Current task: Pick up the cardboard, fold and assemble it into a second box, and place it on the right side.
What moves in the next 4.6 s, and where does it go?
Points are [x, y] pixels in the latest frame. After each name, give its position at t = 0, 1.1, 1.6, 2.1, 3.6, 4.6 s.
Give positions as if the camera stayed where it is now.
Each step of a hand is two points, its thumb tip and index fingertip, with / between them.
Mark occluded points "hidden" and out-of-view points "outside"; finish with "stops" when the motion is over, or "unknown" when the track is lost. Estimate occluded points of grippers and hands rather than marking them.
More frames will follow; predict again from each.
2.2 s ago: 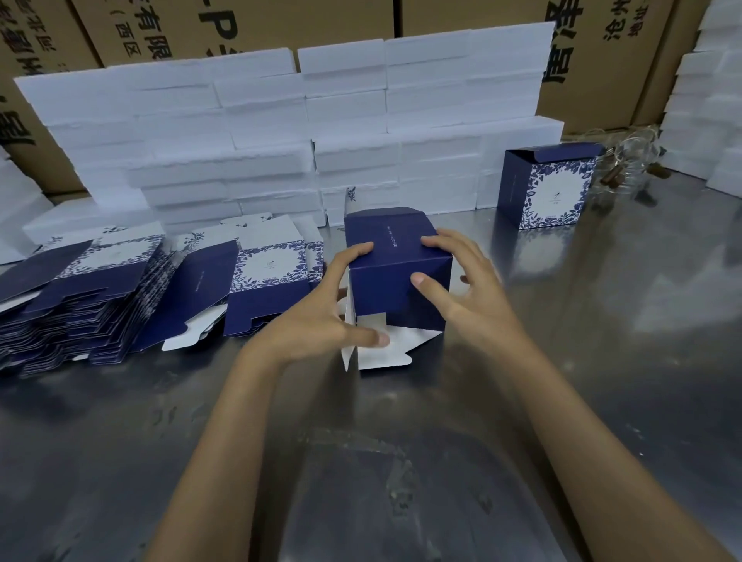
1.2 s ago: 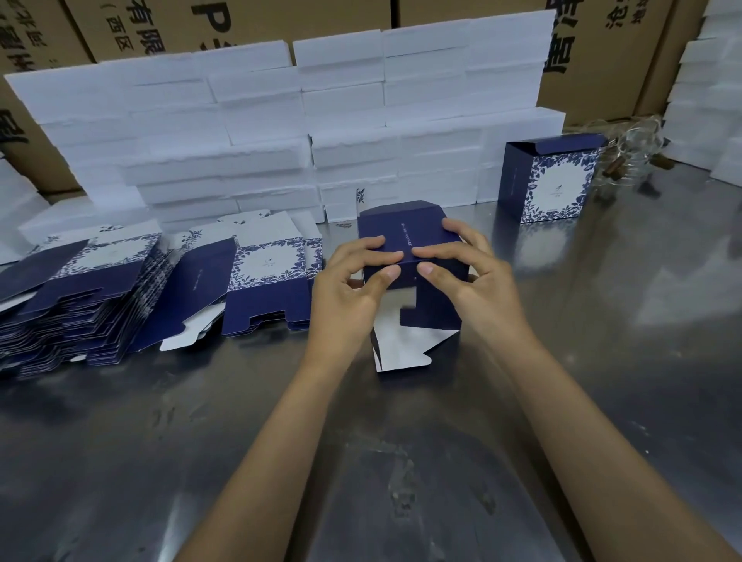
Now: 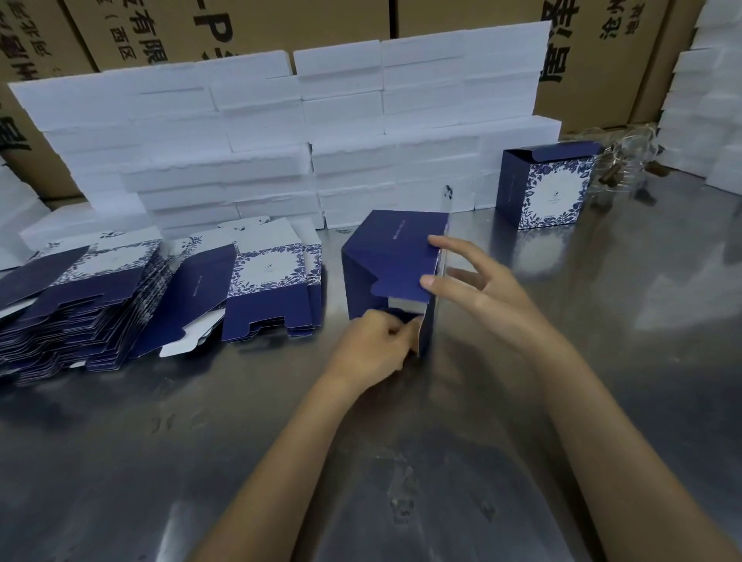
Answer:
navy floral cardboard box: [397, 269] [384, 274] [403, 282] [400, 279] [394, 275] [410, 276]
left hand: [419, 323]/[409, 361] [377, 272]/[377, 249] [396, 280]/[396, 263] [377, 277]/[386, 258] [395, 303]/[365, 238] [397, 311]/[378, 245]
right hand: [423, 275]/[429, 234] [426, 308]/[423, 244] [415, 281]/[410, 262] [432, 273]/[429, 259] [403, 311]/[417, 263] [420, 283]/[437, 263]

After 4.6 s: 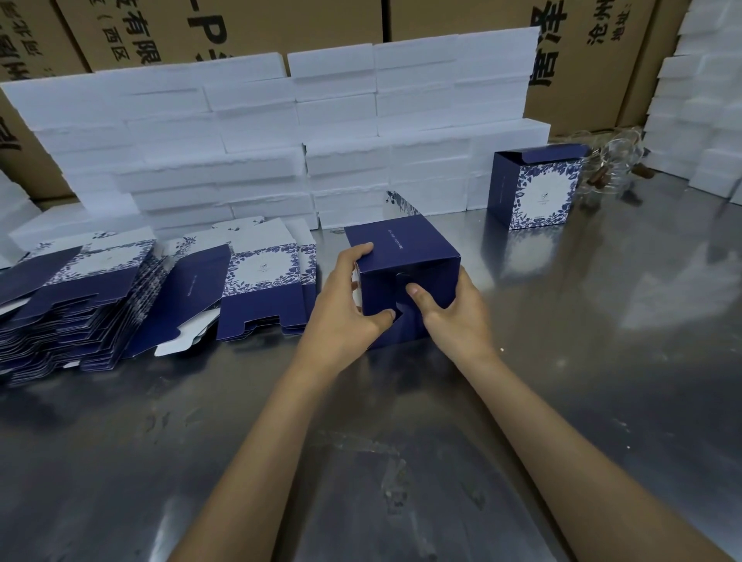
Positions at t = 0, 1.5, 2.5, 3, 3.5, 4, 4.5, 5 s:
navy floral cardboard box: [402, 276] [401, 286] [395, 305] [386, 315] [390, 308] [391, 310] [391, 313] [399, 313]
left hand: [389, 310]/[371, 246] [357, 245]/[350, 263] [351, 261]/[326, 293] [332, 248]/[327, 278] [358, 255]/[350, 242] [354, 262]/[354, 248] [354, 270]/[355, 253] [358, 268]/[360, 255]
right hand: [412, 282]/[428, 263] [414, 263]/[434, 225] [420, 287]/[417, 224] [414, 291]/[403, 229] [427, 239]/[406, 226] [429, 273]/[407, 265] [423, 249]/[419, 258] [436, 227]/[428, 236]

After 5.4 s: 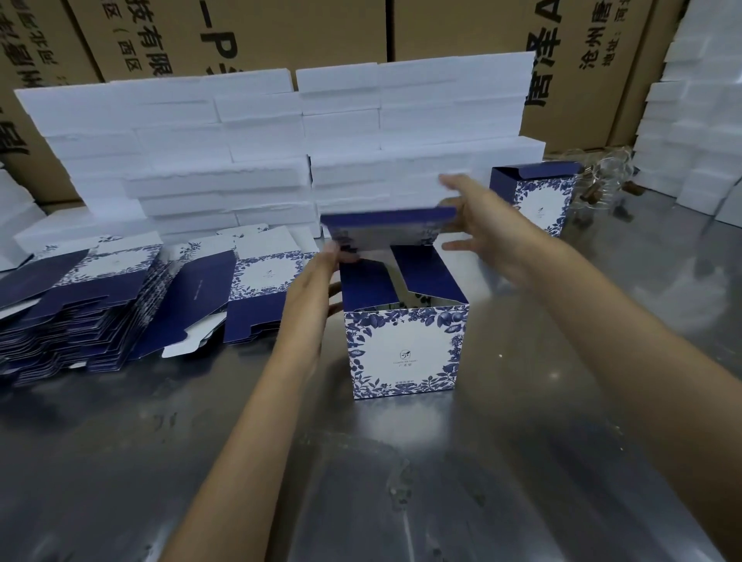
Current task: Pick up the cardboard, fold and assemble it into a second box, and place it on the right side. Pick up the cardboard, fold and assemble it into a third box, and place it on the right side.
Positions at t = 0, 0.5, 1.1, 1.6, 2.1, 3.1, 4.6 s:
navy floral cardboard box: [402, 320] [407, 330] [412, 331] [412, 334] [418, 337] [419, 321] [568, 220]
left hand: [332, 241]/[359, 257] [361, 270]/[363, 256] [374, 244]/[373, 264] [350, 250]/[355, 267] [384, 253]/[374, 258] [387, 306]/[399, 289] [473, 281]/[483, 272]
right hand: [432, 183]/[430, 217] [395, 255]/[397, 271] [403, 246]/[407, 265] [422, 248]/[425, 260] [403, 249]/[421, 259] [425, 313]/[415, 279] [552, 217]/[580, 194]

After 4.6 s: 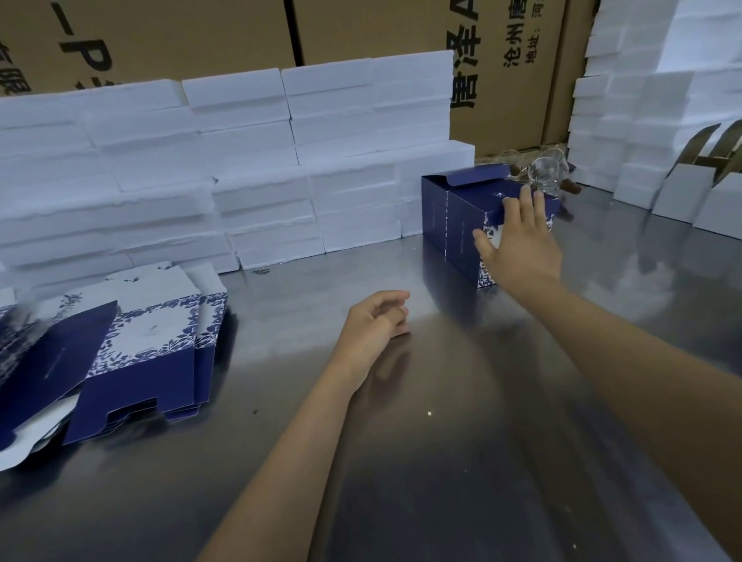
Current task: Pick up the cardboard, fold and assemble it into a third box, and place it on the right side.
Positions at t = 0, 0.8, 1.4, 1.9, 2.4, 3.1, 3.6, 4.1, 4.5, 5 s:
navy floral cardboard box: [95, 359] [95, 359] [114, 358] [121, 344] [212, 336] [312, 292] [267, 324] [262, 345] [268, 351] [267, 353]
left hand: [401, 311]/[411, 299] [375, 346]/[390, 322] [163, 381]/[118, 367] [176, 378]/[180, 308] [268, 387]/[291, 331] [269, 365]/[282, 354] [208, 363]/[204, 340] [183, 341]/[181, 330] [172, 329]/[181, 336] [171, 333]/[176, 319]
right hand: [481, 230]/[509, 202] [385, 334]/[402, 295] [212, 388]/[227, 351] [232, 357]/[233, 356] [307, 292]/[287, 337] [342, 330]/[352, 307] [324, 344]/[320, 321] [325, 328]/[315, 326] [331, 314]/[320, 310] [331, 317]/[322, 317]

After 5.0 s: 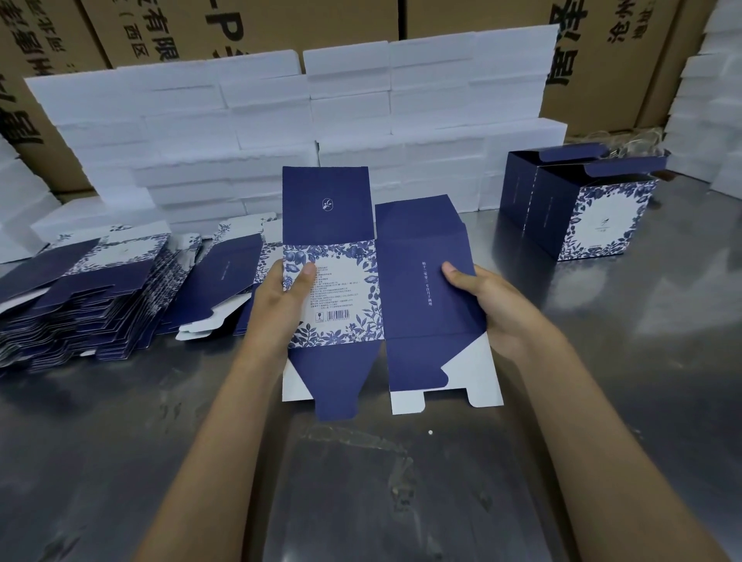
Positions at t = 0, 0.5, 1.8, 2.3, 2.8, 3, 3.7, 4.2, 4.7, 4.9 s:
navy floral cardboard box: [379, 290] [379, 287] [405, 268] [399, 264] [411, 266] [408, 267] [402, 268] [388, 271] stops
left hand: [313, 261]/[312, 253] [326, 268]/[316, 254] [405, 295]/[364, 227] [395, 240]/[391, 233] [405, 241]/[392, 228] [396, 230]/[397, 230] [394, 235]/[397, 246] [352, 281]/[375, 246] [354, 281]/[376, 246] [361, 278]/[381, 244]
right hand: [439, 264]/[426, 265] [437, 267]/[425, 266] [465, 273]/[438, 247] [414, 295]/[433, 264] [406, 290]/[442, 270] [408, 307]/[445, 290] [416, 303]/[438, 309] [414, 302]/[440, 314] [410, 298]/[439, 313] [416, 296]/[446, 310]

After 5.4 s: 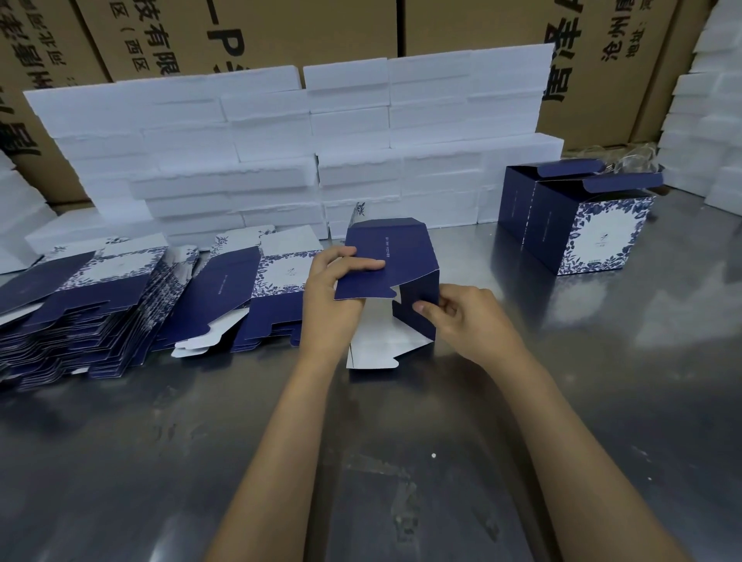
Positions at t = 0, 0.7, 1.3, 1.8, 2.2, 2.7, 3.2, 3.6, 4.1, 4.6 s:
navy floral cardboard box: [392, 286] [390, 286] [395, 285] [399, 280] [395, 285] [400, 283] [400, 284] [397, 282] [392, 246] [406, 264]
left hand: [361, 295]/[380, 262] [365, 294]/[379, 262] [394, 292]/[390, 259] [375, 291]/[377, 255] [387, 276]/[388, 259] [388, 272]/[390, 257] [375, 279]/[376, 256] [367, 279]/[370, 256] [369, 301]/[367, 284] [371, 297]/[356, 320]
right hand: [417, 303]/[441, 321] [424, 276]/[454, 301] [428, 262]/[433, 253] [423, 270]/[421, 256] [403, 282]/[401, 263] [402, 276]/[407, 258] [423, 272]/[422, 253] [430, 272]/[435, 244] [433, 253]/[437, 226] [419, 272]/[424, 244]

